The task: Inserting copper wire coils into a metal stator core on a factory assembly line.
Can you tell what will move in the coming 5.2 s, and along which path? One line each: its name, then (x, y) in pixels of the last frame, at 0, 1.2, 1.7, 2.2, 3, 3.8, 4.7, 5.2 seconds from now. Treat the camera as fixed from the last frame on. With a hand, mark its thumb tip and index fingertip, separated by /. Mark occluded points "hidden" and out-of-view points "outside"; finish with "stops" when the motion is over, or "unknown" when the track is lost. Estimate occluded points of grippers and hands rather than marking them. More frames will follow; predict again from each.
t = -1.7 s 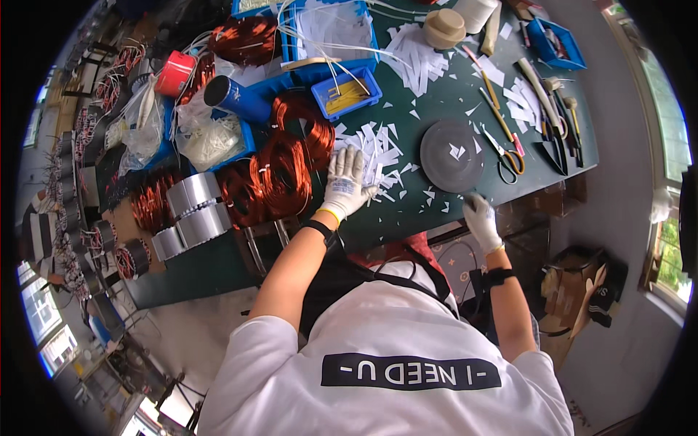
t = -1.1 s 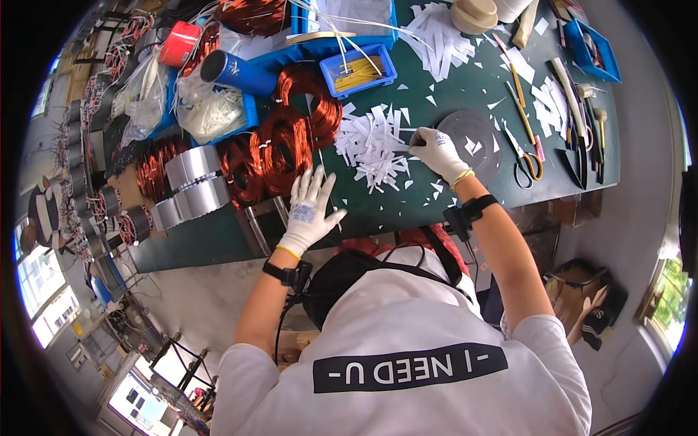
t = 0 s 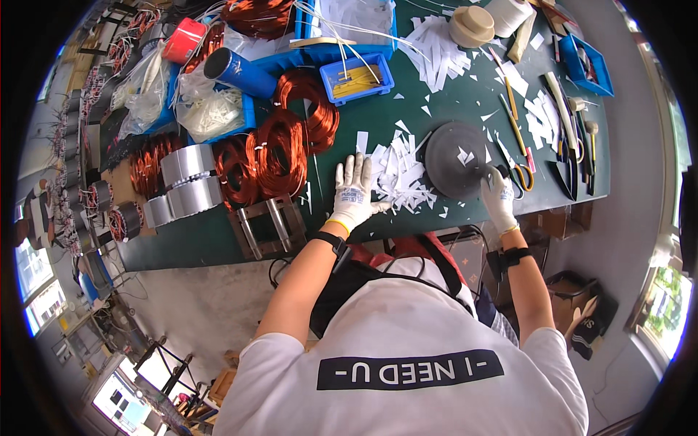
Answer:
dark grey round disc: (457, 159) (497, 154) (484, 198) (491, 169) (482, 266) (473, 250) (459, 247) (459, 242)
pile of white paper scraps: (399, 174) (427, 179) (427, 179) (427, 179) (427, 179) (427, 179) (433, 170) (448, 166)
left hand: (384, 204)/(363, 154) (411, 166)/(407, 111) (475, 125)/(479, 88) (469, 143)/(486, 119) (472, 166)/(484, 136) (478, 158)/(494, 142) (420, 217)/(426, 166) (407, 173)/(450, 138)
right hand: (483, 178)/(488, 166) (524, 167)/(525, 164) (514, 203)/(502, 194) (514, 177)/(503, 169) (509, 271)/(501, 266) (501, 257)/(494, 251) (490, 249)/(482, 243) (488, 250)/(480, 245)

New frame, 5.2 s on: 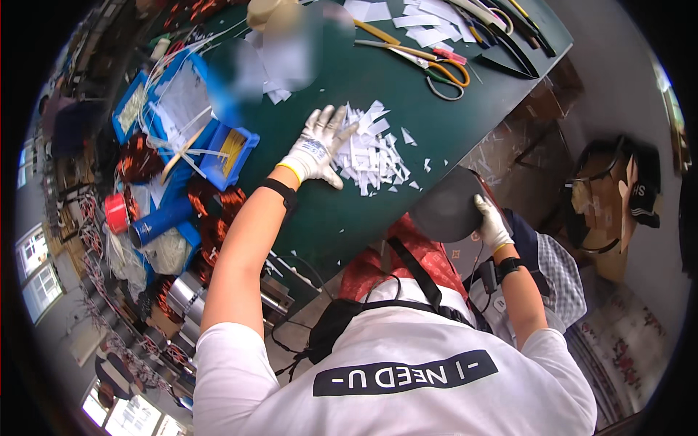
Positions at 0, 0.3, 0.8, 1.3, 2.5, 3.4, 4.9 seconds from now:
dark grey round disc: (447, 204) (447, 198) (495, 177) (587, 119) (573, 132) (522, 10) outside
pile of white paper scraps: (371, 149) (423, 171) (488, 177) (587, 85) hidden hidden hidden
left hand: (339, 185)/(354, 122) (399, 195)/(428, 146) (449, 168)/(433, 121) (363, 185)/(335, 130) (409, 197)/(394, 158) (431, 160)/(381, 111) (315, 332)/(287, 312)
right hand: (478, 197)/(470, 194) (474, 197)/(463, 192) (518, 186)/(505, 183) (599, 125)/(595, 129) (594, 154)/(587, 148) (561, 39)/(560, 40) (442, 157)/(431, 124)

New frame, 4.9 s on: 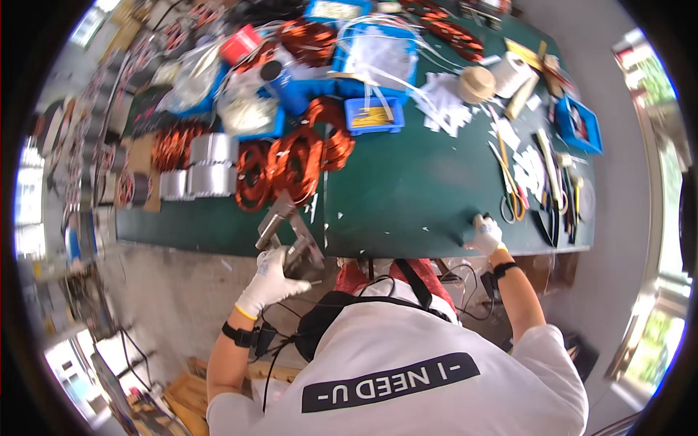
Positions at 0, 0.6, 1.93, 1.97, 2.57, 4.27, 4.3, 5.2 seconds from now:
rusty metal roller stand: (289, 231) (443, 197) stops
steel stator core with white slot liners: (174, 185) (174, 185) (174, 185) (174, 185) (174, 185) (187, 180) (184, 181) (215, 283)
left hand: (308, 285)/(294, 252) (429, 235)/(434, 217) (379, 246)/(359, 194) (378, 246)/(359, 194) (380, 243)/(364, 192) (165, 180)/(185, 173) (164, 181)/(184, 173) (190, 270)/(214, 260)
right hand: (467, 246)/(476, 223) (474, 236)/(482, 225) (477, 216)/(479, 202) (477, 215)/(478, 202) (481, 215)/(481, 205) (359, 292)/(349, 286) (358, 290)/(349, 285) (296, 265)/(294, 257)

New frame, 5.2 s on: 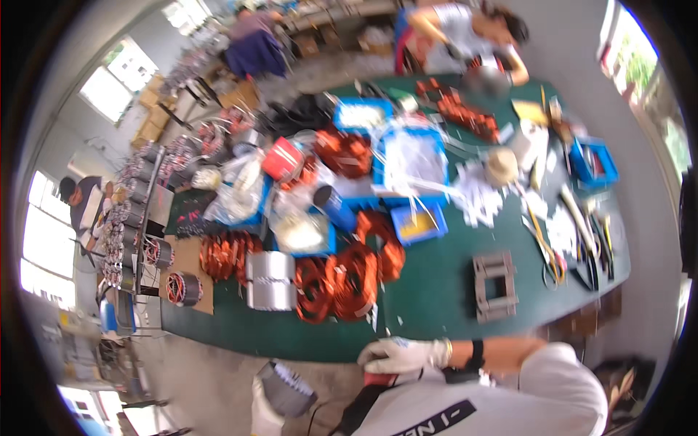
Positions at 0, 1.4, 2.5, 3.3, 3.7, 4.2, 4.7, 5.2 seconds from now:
steel stator core with white slot liners: (287, 389) (508, 285) stops
left hand: (258, 377)/(281, 368) (428, 287)/(422, 290) (415, 309)/(413, 302) (417, 310)/(423, 301) (425, 303)/(430, 295) (432, 289)/(434, 286) (450, 293)/(447, 285) (444, 328)/(448, 317)
right hand: (368, 371)/(364, 363) (500, 352)/(497, 349) (499, 360)/(499, 357) (483, 353)/(479, 351) (487, 331)/(483, 329) (475, 307)/(470, 304) (499, 337)/(502, 332) (567, 269)/(567, 266)

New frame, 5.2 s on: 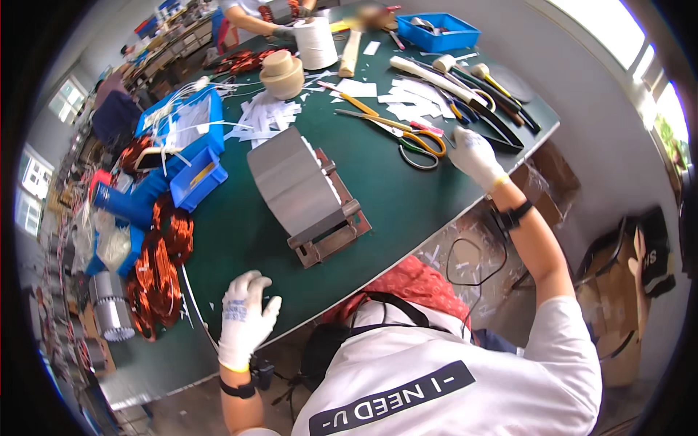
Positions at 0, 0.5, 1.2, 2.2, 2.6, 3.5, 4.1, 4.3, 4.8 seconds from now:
copper wire coil bundle: (173, 227) (173, 227) (173, 227) (173, 227) (173, 227) (160, 220) (116, 216) (111, 218) (132, 209)
small dark flat piece: hidden hidden hidden hidden (408, 116) (437, 158) (433, 160) (433, 159) (235, 52)
left hand: (277, 303)/(269, 284) (436, 269)/(433, 248) (445, 173)/(436, 168) (203, 295)/(185, 282) (189, 304)/(156, 279) (171, 239)/(170, 236) (101, 237)/(104, 227) (97, 239)/(99, 233) (143, 222)/(143, 218)
right hand: (457, 145)/(457, 143) (484, 159)/(482, 144) (488, 165)/(491, 159) (469, 92)/(463, 73) (415, 129)/(397, 118) (430, 182)/(419, 166) (429, 182)/(416, 167) (428, 182)/(417, 166) (267, 108)/(219, 91)

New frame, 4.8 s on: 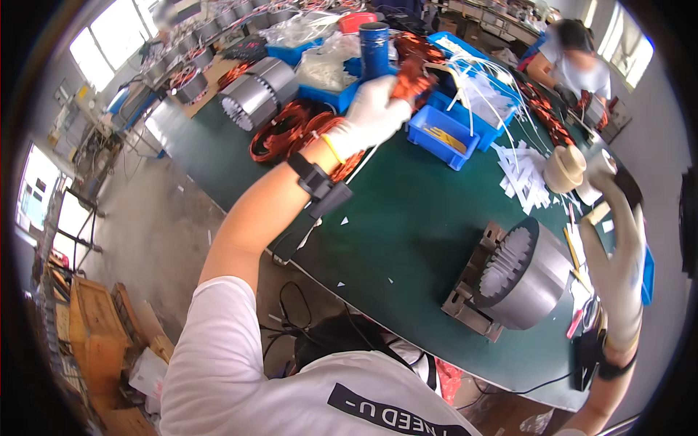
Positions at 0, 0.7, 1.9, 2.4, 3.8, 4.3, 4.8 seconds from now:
copper wire coil bundle: (410, 83) (425, 155) (464, 125) (447, 128) (451, 109) (451, 107) (455, 110)
copper wire coil bundle: (330, 147) (330, 147) (351, 176) (412, 190) (394, 198) stops
copper wire coil bundle: (281, 132) (281, 132) (281, 132) (281, 132) (295, 131) (304, 130) (310, 129)
small dark flat piece: (628, 187) (438, 104) hidden (460, 72) hidden hidden hidden
left hand: (407, 104)/(408, 100) (394, 176)/(386, 137) (351, 209)/(340, 198) (420, 220)/(402, 198) (303, 152)/(297, 141) (280, 151)/(277, 144) (312, 131)/(300, 121)
right hand: (591, 231)/(597, 181) (443, 140)/(443, 123) (488, 108)/(477, 94) (454, 102)/(451, 90) (457, 76)/(450, 88) (451, 73)/(447, 81) (457, 77)/(453, 86)

